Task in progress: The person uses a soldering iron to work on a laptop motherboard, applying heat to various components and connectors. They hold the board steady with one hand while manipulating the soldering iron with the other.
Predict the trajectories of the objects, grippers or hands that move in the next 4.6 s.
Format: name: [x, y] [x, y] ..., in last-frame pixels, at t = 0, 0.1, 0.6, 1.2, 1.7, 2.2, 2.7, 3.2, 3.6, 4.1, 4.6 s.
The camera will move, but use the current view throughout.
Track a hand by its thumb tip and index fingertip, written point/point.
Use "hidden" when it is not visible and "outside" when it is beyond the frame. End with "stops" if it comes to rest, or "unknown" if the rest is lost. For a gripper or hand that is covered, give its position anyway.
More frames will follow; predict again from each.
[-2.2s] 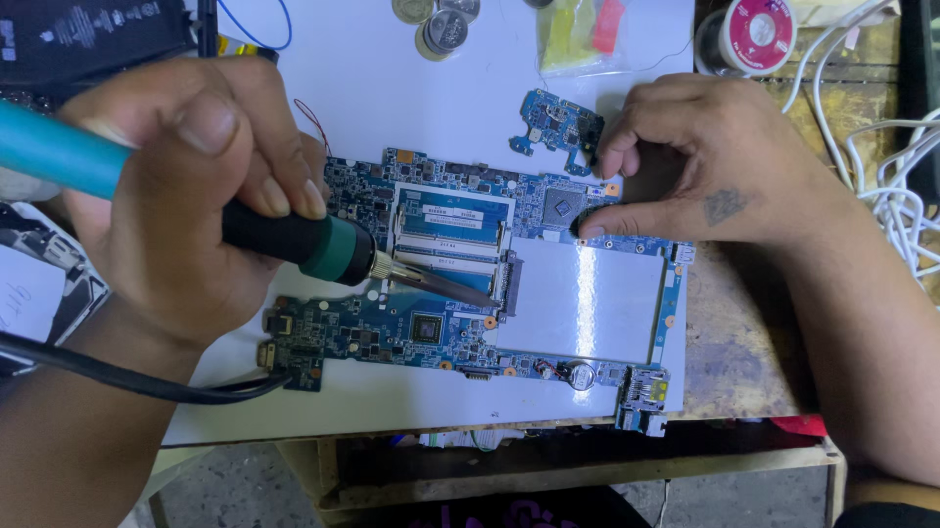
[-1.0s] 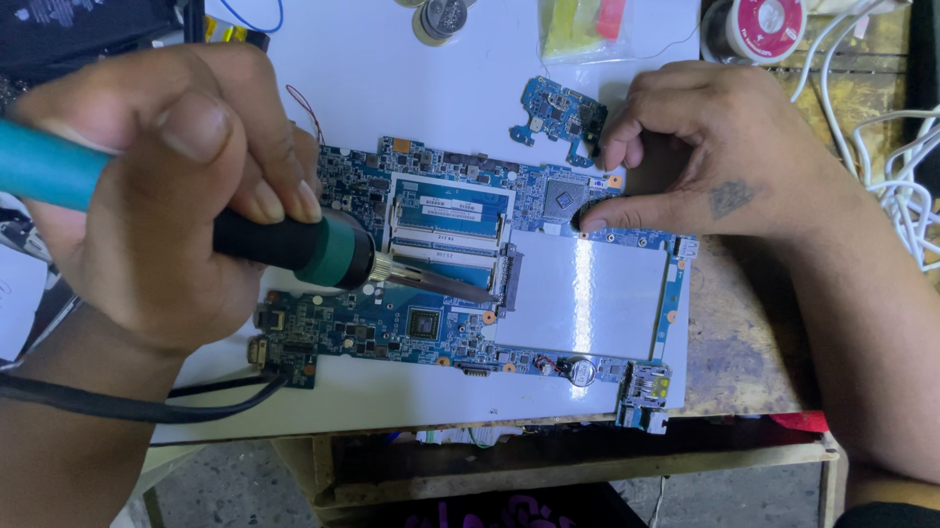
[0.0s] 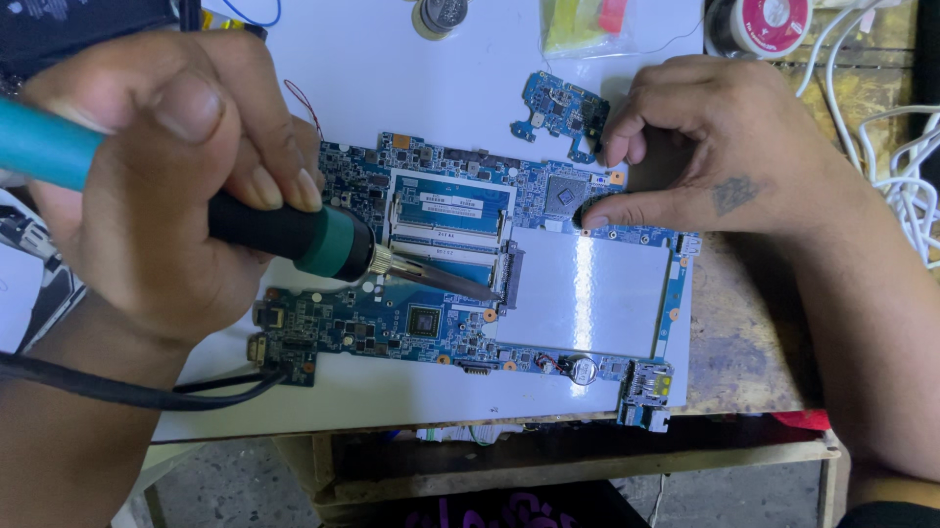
left hand: [202, 101]/[235, 207] [203, 102]/[231, 220] [198, 106]/[227, 228] [180, 96]/[220, 190] [201, 99]/[224, 212] [196, 101]/[229, 204] [197, 109]/[236, 188] [188, 95]/[219, 204] [195, 102]/[230, 199] [203, 97]/[235, 194] [211, 111]/[230, 217]

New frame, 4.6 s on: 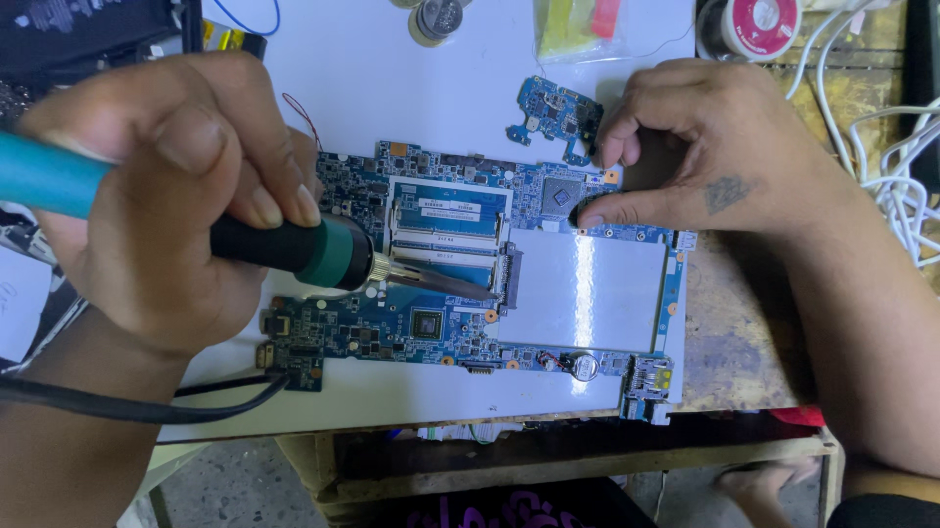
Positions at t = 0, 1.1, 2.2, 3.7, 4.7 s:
teal and black soldering iron: [278, 245] [274, 240] [273, 232] [278, 247] [311, 343]
left hand: [208, 123]/[228, 225] [190, 122]/[220, 225] [184, 113]/[220, 196] [175, 134]/[212, 230] [338, 351]/[277, 334]

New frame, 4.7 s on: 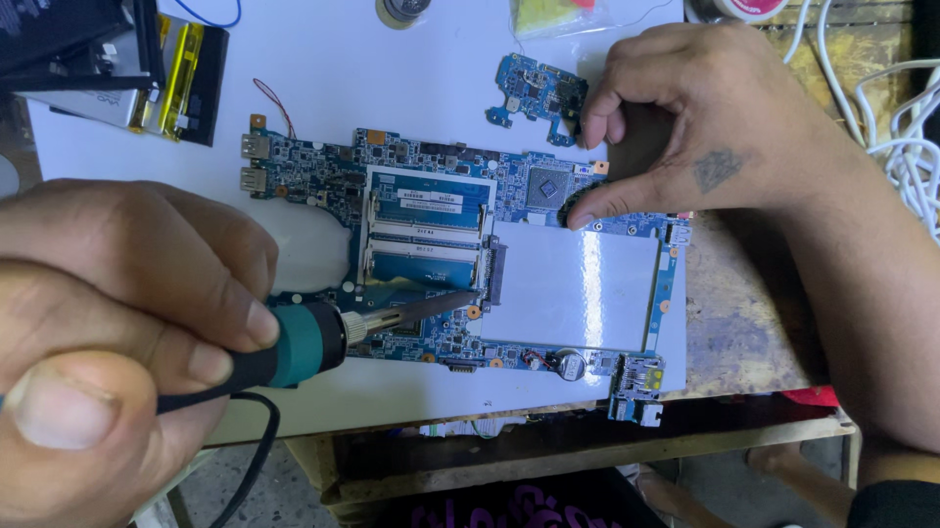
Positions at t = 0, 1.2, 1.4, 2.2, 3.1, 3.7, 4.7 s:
teal and black soldering iron: [253, 353] [269, 381] [265, 356] [214, 232] [220, 257] [220, 260] [221, 293]
left hand: [286, 359]/[211, 346] [231, 424]/[227, 389] [268, 370]/[212, 355] [51, 83]/[141, 194] [85, 123]/[165, 231] [81, 132]/[169, 234] [72, 220]/[153, 281]

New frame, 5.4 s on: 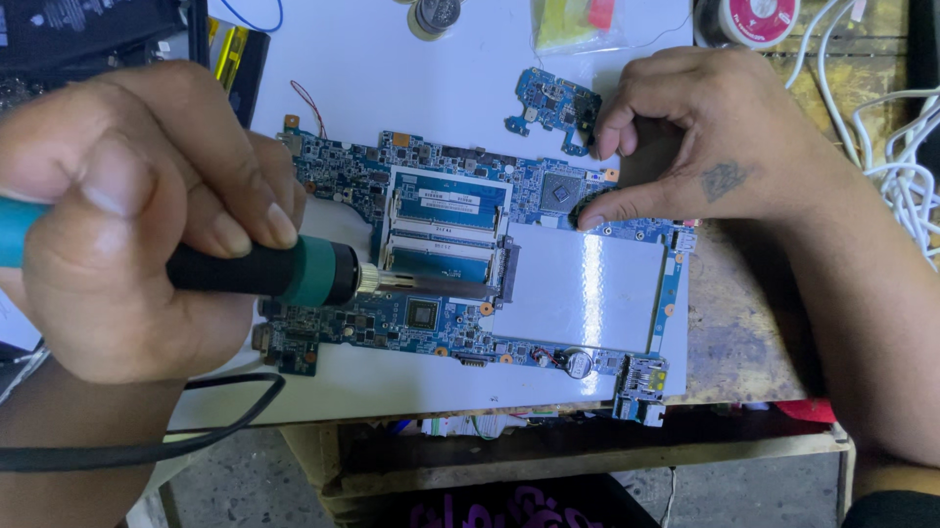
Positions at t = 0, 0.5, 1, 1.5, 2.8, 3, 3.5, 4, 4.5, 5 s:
teal and black soldering iron: [261, 270] [273, 271] [271, 276] [268, 269] [277, 272] [276, 272] [266, 263] [273, 268] [261, 257] [276, 283]
left hand: [139, 177]/[197, 261] [186, 175]/[220, 243] [200, 185]/[216, 252] [175, 169]/[219, 240] [194, 177]/[221, 242] [202, 182]/[217, 244] [163, 153]/[213, 240] [194, 173]/[222, 244] [138, 153]/[197, 242] [186, 219]/[216, 278]

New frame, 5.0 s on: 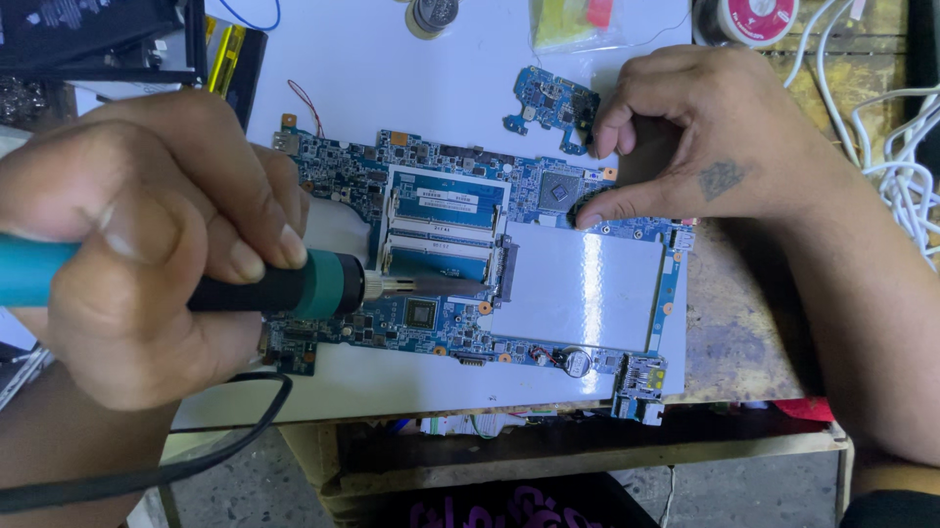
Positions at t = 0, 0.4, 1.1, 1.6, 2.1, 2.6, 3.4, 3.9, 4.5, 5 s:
left hand: [175, 223]/[208, 280] [191, 231]/[201, 276] [163, 223]/[204, 280] [161, 214]/[202, 272] [163, 218]/[207, 275] [157, 210]/[203, 274] [162, 210]/[202, 274] [164, 206]/[200, 272] [156, 218]/[205, 269] [122, 205]/[198, 274]

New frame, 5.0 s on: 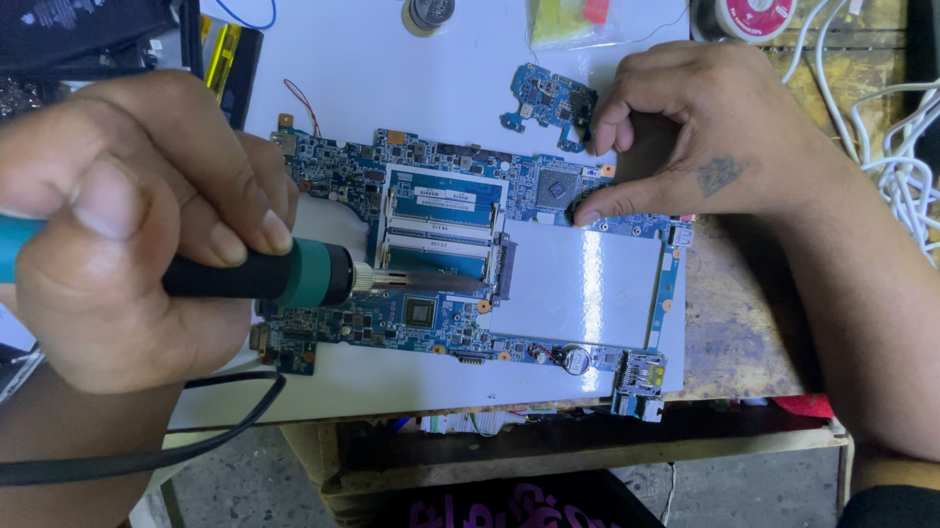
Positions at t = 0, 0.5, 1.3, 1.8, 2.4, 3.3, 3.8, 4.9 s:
teal and black soldering iron: [257, 274] [276, 308] [277, 300] [251, 289] [247, 201] [257, 293] [271, 291] [269, 290]
left hand: [117, 194]/[195, 267] [175, 259]/[229, 295] [199, 249]/[234, 288] [103, 223]/[181, 284] [105, 33]/[213, 161] [74, 237]/[244, 287] [95, 219]/[258, 290] [111, 219]/[246, 292]
right hand: [591, 218]/[611, 146] [592, 217]/[609, 146] [590, 219]/[609, 150] [588, 218]/[608, 147] [591, 220]/[616, 150] [623, 152]/[665, 108] [594, 191]/[622, 132] [591, 203]/[610, 138]

